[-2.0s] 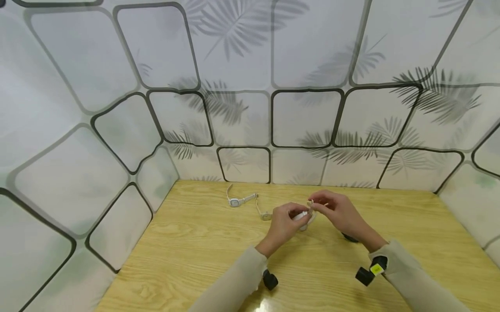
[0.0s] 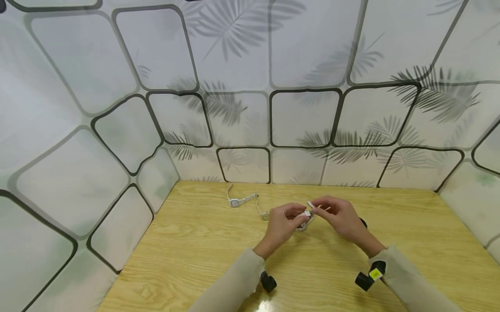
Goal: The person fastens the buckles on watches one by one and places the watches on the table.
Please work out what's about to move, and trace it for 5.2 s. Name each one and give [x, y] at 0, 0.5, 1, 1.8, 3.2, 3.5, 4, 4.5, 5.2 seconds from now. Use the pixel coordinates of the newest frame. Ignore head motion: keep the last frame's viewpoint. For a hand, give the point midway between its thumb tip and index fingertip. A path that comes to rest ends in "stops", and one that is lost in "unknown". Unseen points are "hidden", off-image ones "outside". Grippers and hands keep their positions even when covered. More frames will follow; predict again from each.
left hand: [307, 212] [305, 212] [305, 213] [305, 211] [304, 209] [304, 208] [298, 217] [298, 220] [301, 216]
right hand: [311, 206] [312, 212] [310, 215] [309, 210] [307, 212] [305, 212] [307, 209] [308, 209] [302, 213]

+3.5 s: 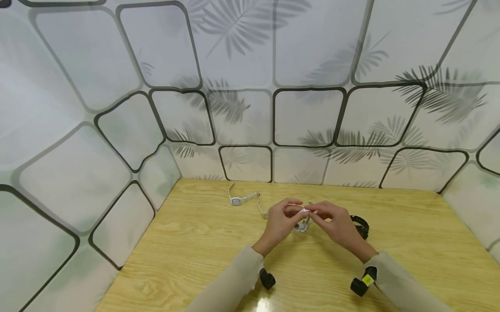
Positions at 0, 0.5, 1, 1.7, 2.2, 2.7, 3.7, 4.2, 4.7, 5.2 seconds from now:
white watch with square face: [302, 222] [305, 220] [304, 220] [302, 223] [302, 224] [302, 219] [312, 220] [327, 230] [329, 234] [330, 236]
left hand: [306, 208] [300, 216] [299, 220] [303, 215] [304, 215] [301, 208] [309, 218] [326, 229] stops
right hand: [307, 211] [309, 209] [310, 209] [304, 213] [304, 213] [306, 208] [314, 217] [330, 227] [331, 233] [332, 234]

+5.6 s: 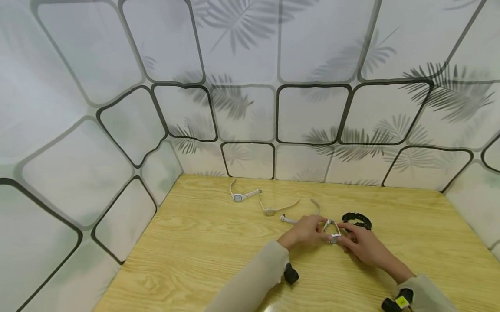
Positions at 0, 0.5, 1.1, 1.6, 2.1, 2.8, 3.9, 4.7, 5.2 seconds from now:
left hand: [331, 229] [330, 227] [312, 214] [297, 210] [292, 207] [296, 207] [297, 219] [298, 216] [295, 208]
right hand: [335, 230] [335, 230] [331, 215] [322, 209] [316, 204] [312, 206] [312, 212] [311, 207] [308, 208]

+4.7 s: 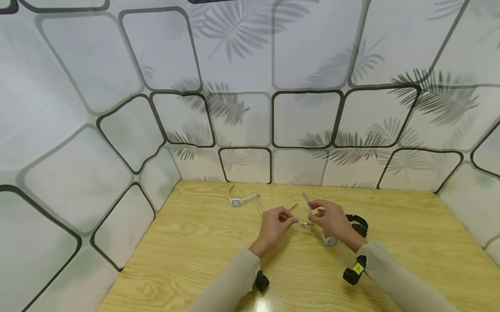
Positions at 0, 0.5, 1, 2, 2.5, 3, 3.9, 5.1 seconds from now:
left hand: [295, 218] [291, 210] [287, 203] [288, 207] [289, 208] [289, 209] [290, 210] [295, 210]

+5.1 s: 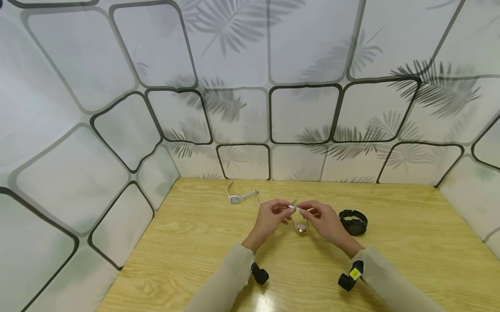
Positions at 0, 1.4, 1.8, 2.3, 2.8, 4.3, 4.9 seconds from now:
white watch with round metal face: [301, 224] [300, 223] [300, 222] [295, 214] stops
right hand: [298, 208] [297, 213] [298, 213] [302, 204] [291, 200] [299, 196] [298, 197]

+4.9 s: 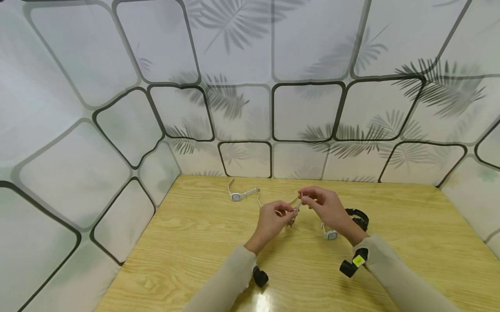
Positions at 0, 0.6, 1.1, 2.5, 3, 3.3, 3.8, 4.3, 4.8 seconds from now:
right hand: [300, 195] [301, 194] [302, 194] [298, 197] [297, 204] stops

